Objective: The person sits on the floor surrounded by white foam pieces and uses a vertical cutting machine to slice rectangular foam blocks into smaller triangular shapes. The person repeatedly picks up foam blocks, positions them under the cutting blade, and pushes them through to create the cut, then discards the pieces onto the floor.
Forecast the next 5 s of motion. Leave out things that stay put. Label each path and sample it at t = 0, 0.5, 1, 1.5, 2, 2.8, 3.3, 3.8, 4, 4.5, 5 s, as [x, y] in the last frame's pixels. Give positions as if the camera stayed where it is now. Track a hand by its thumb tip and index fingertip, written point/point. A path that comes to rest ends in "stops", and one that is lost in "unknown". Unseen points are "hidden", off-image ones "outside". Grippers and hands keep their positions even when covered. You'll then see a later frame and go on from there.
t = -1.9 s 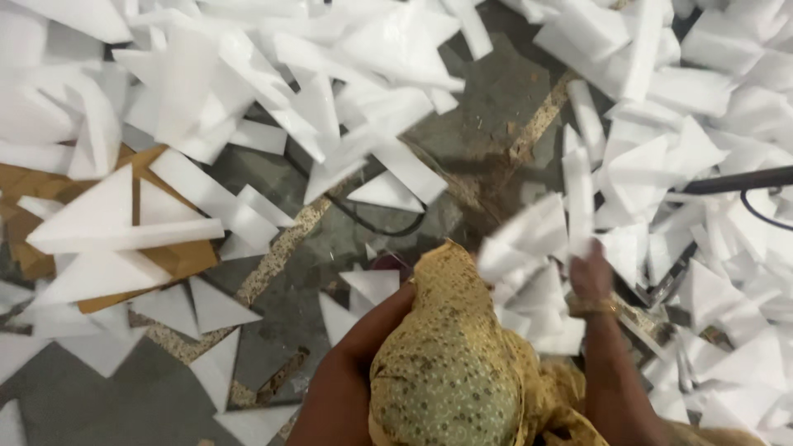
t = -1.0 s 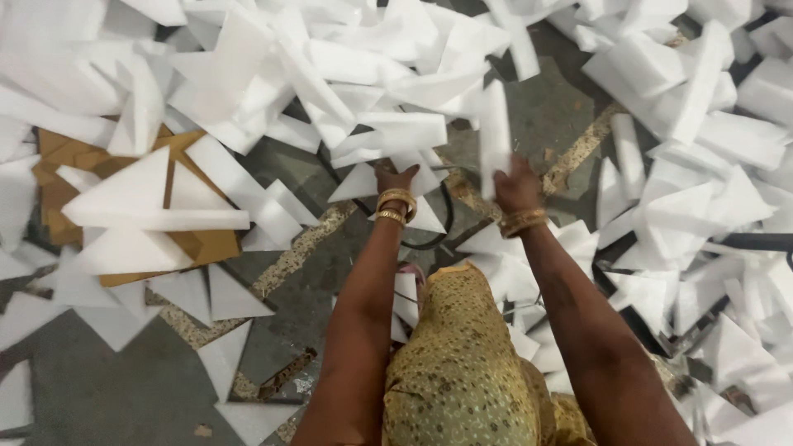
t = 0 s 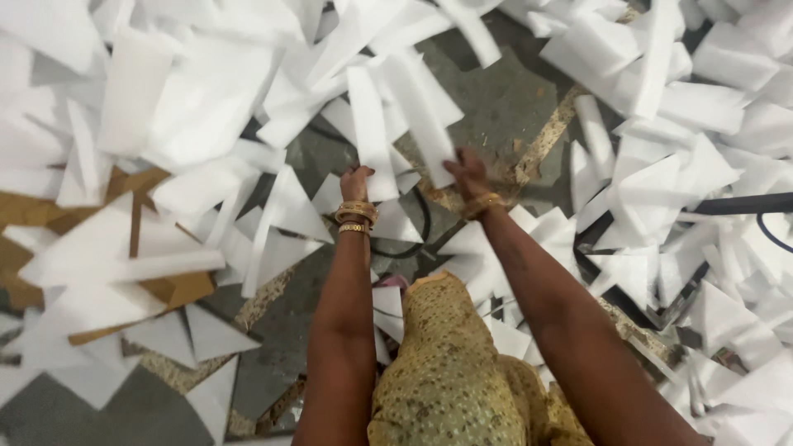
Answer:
long white foam strip: [420, 116] [424, 129] [572, 228] [668, 357] [678, 352] [673, 307] [724, 240] [667, 307] [698, 347] [697, 422] [666, 423]
long white foam strip: [372, 133] [386, 128] [551, 227] [656, 427] stops
white foam triangle: hidden hidden hidden hidden hidden hidden hidden [708, 343] [791, 430] outside outside
left hand: [369, 168]/[367, 164] [405, 177]/[400, 169] [519, 274]/[518, 243] [471, 282]/[455, 246] [650, 369]/[669, 304] [787, 238]/outside [766, 269]/[699, 197] [787, 292]/[733, 233] outside/[778, 269] outside/[783, 335] [743, 385]/[748, 339]
right hand: [444, 160]/[446, 153] [425, 197]/[427, 187] [537, 283]/[536, 271] [695, 428]/[697, 412] [693, 429]/[674, 396] [580, 310]/[579, 293] [544, 273]/[541, 270] [740, 364]/[771, 309] outside outside outside

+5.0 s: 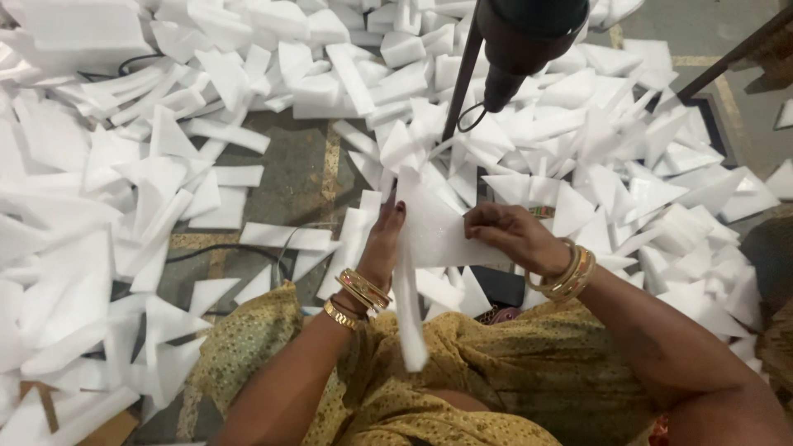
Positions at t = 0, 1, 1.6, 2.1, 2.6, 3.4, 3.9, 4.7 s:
long white foam strip: [406, 266] [428, 242] [438, 196] [448, 222] [401, 202] [312, 185] [331, 168] [417, 243]
white foam triangle: [444, 232] [459, 210] [475, 169] [483, 187] [436, 182] [357, 212] [374, 200] [445, 270]
left hand: [404, 211]/[405, 186] [417, 183]/[418, 154] [442, 144]/[447, 128] [444, 158]/[448, 137] [396, 163]/[390, 135] [308, 139]/[298, 124] [322, 127]/[322, 112] [419, 198]/[420, 169]
right hand: [475, 237]/[469, 234] [476, 213]/[467, 175] [483, 162]/[474, 134] [499, 184]/[487, 151] [455, 187]/[447, 153] [413, 230]/[402, 212] [435, 229]/[433, 212] [487, 214]/[480, 179]

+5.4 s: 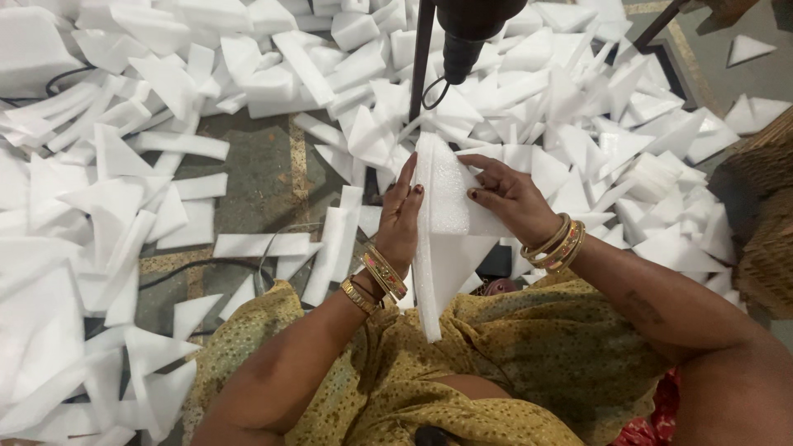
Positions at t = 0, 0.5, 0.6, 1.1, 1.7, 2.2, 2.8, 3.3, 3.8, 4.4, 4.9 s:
long white foam strip: [424, 238] [439, 176] [440, 175] [414, 222] [361, 216] [355, 212] [415, 136] [404, 138] [384, 209] hidden hidden
white foam triangle: [456, 261] [477, 196] [478, 194] [448, 242] [410, 240] [414, 229] [462, 143] [450, 150] [422, 208] hidden hidden
white foam triangle: [460, 199] [473, 134] [473, 131] [444, 181] [398, 166] [377, 151] [413, 55] [413, 61] [404, 139] hidden hidden
left hand: [418, 192]/[415, 156] [428, 104]/[435, 89] [430, 98]/[439, 79] [401, 169]/[405, 141] [357, 166]/[349, 133] [349, 161]/[342, 135] [378, 90]/[404, 92] [385, 91]/[407, 89] [353, 162]/[375, 146] [59, 234]/[82, 204] [404, 246]/[384, 243]
right hand: [472, 194]/[460, 158] [482, 120]/[471, 95] [484, 114]/[472, 86] [454, 171]/[439, 140] [452, 154]/[435, 135] [445, 191]/[433, 185] [496, 108]/[495, 96] [489, 119]/[493, 100] [433, 176]/[439, 157] [457, 205]/[458, 196] [472, 222]/[476, 214]

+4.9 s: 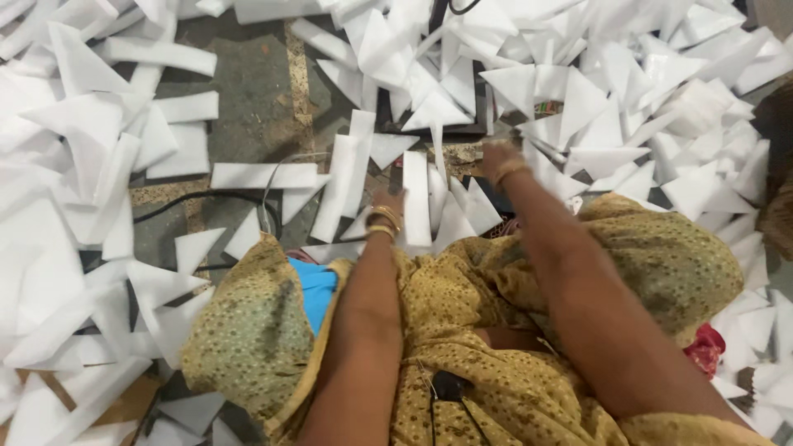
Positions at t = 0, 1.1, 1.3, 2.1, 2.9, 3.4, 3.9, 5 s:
long white foam strip: [416, 198] [375, 143] [383, 148] [433, 142] [434, 152] [433, 149] [447, 102] [400, 80]
white foam triangle: hidden [417, 226] [421, 218] [453, 131] [476, 116] [471, 111] [488, 56] [426, 104]
left hand: [406, 188]/[385, 183] [364, 131]/[367, 126] [373, 128]/[376, 124] [426, 121]/[421, 87] [440, 147]/[429, 74] [441, 137]/[433, 73] [437, 48]/[462, 42] [356, 100]/[356, 89]
right hand: [482, 168]/[487, 159] [426, 233]/[429, 214] [428, 222]/[434, 212] [447, 138]/[465, 107] [478, 113]/[486, 73] [476, 108]/[484, 69] [496, 46]/[498, 12] [437, 119]/[444, 90]

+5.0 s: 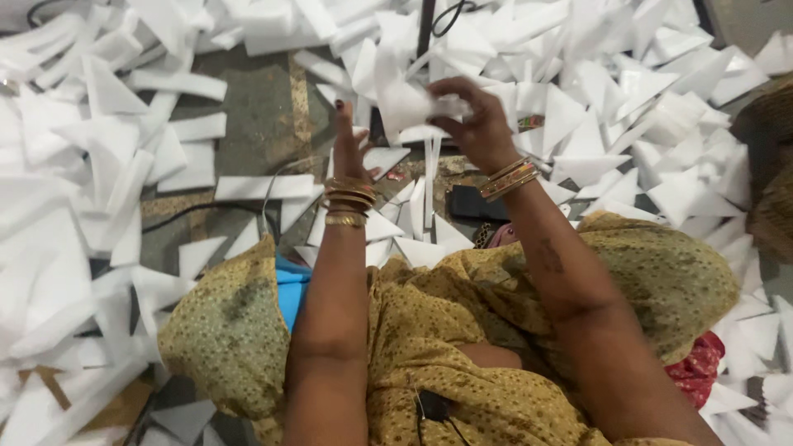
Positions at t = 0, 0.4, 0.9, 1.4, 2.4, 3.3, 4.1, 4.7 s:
long white foam strip: [387, 87] [343, 145] [368, 141] [374, 136] [406, 155] [413, 158] [434, 86] [439, 150]
white foam triangle: [413, 108] [386, 155] [413, 163] [404, 178] [423, 195] [441, 191] [473, 116] [473, 177]
white foam triangle: hidden hidden hidden [473, 99] [435, 131] [445, 130] [477, 44] [472, 116]
left hand: [349, 109]/[350, 101] [327, 125]/[331, 119] [357, 126]/[363, 106] [371, 121]/[364, 98] [402, 126]/[393, 97] [407, 121]/[406, 93] [432, 24]/outside [433, 109]/[428, 73]
right hand: [424, 122]/[429, 93] [437, 162]/[439, 149] [442, 261]/[453, 254] [487, 110]/[515, 90] [427, 164]/[410, 143] [450, 125]/[448, 84] [487, 18]/outside [478, 100]/[468, 57]

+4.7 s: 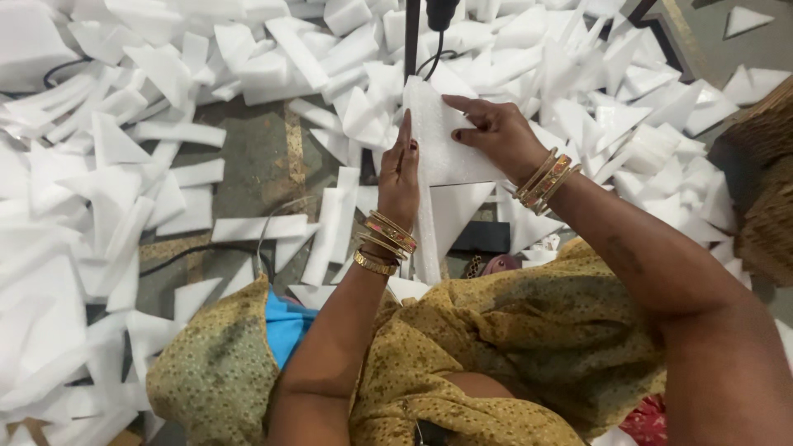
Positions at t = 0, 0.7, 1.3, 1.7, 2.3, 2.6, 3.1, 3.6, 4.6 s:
long white foam strip: [423, 183] [41, 153] hidden hidden hidden hidden hidden hidden hidden
long white foam strip: [323, 237] [323, 237] [323, 237] [314, 212] [332, 201] [356, 185] [376, 181] [375, 200] [376, 183]
white foam triangle: hidden hidden hidden hidden [388, 235] [405, 159] [412, 136] [418, 157] [420, 148]
left hand: [415, 146]/[409, 114] [65, 198]/[91, 188] [318, 213]/[309, 213] [329, 230]/[315, 230] [342, 220]/[323, 194] [363, 159]/[350, 142] [378, 153]/[379, 129] [386, 157]/[385, 114] [377, 156]/[378, 122]
right hand: [456, 137]/[445, 99] [451, 193]/[452, 187] [374, 275]/[367, 261] [379, 284]/[359, 271] [396, 227]/[394, 223] [428, 158]/[441, 142] [421, 143]/[441, 112] [422, 154]/[424, 114] [439, 159]/[435, 131]

